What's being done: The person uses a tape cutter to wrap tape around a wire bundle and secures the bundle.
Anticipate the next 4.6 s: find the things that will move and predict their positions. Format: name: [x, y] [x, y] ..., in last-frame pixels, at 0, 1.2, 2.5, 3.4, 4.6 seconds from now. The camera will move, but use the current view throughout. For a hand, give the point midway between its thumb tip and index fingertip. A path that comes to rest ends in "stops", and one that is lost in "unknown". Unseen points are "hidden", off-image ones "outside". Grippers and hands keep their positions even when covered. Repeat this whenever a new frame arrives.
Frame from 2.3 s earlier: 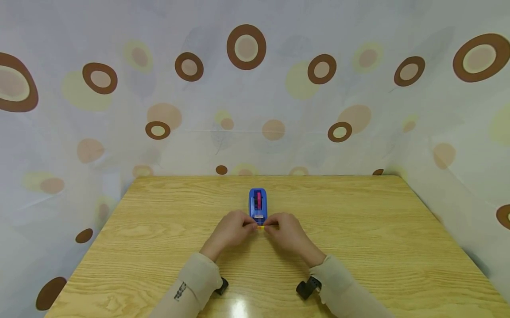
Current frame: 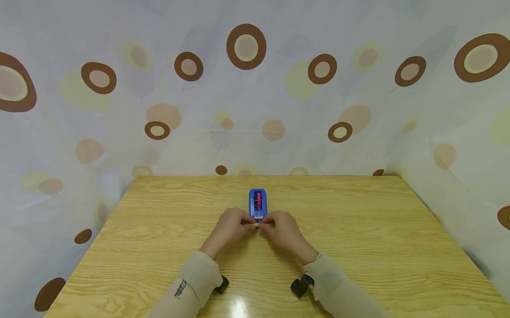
left hand: [262, 223] [262, 212] stops

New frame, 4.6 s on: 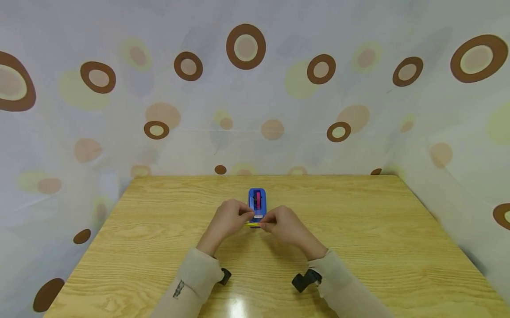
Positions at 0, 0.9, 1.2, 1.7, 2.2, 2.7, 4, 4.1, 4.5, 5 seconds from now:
bundle of gold wire ties: [257, 224] [259, 218] [260, 216] [262, 215] stops
left hand: [260, 213] [261, 212] [259, 213] [267, 213] [272, 218] stops
right hand: [266, 223] [268, 219] [269, 215] [271, 214] [271, 218] stops

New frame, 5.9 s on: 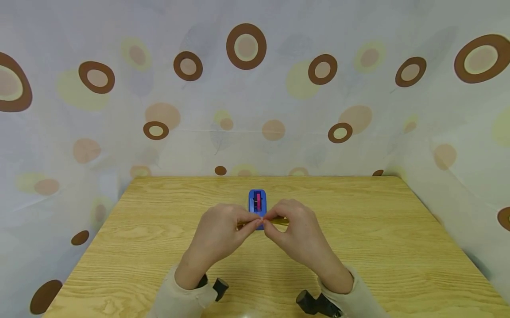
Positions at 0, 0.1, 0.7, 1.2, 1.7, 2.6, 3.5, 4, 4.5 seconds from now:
right hand: [269, 220] [269, 221] [268, 218] [268, 218] [268, 219] [270, 224] [276, 225] stops

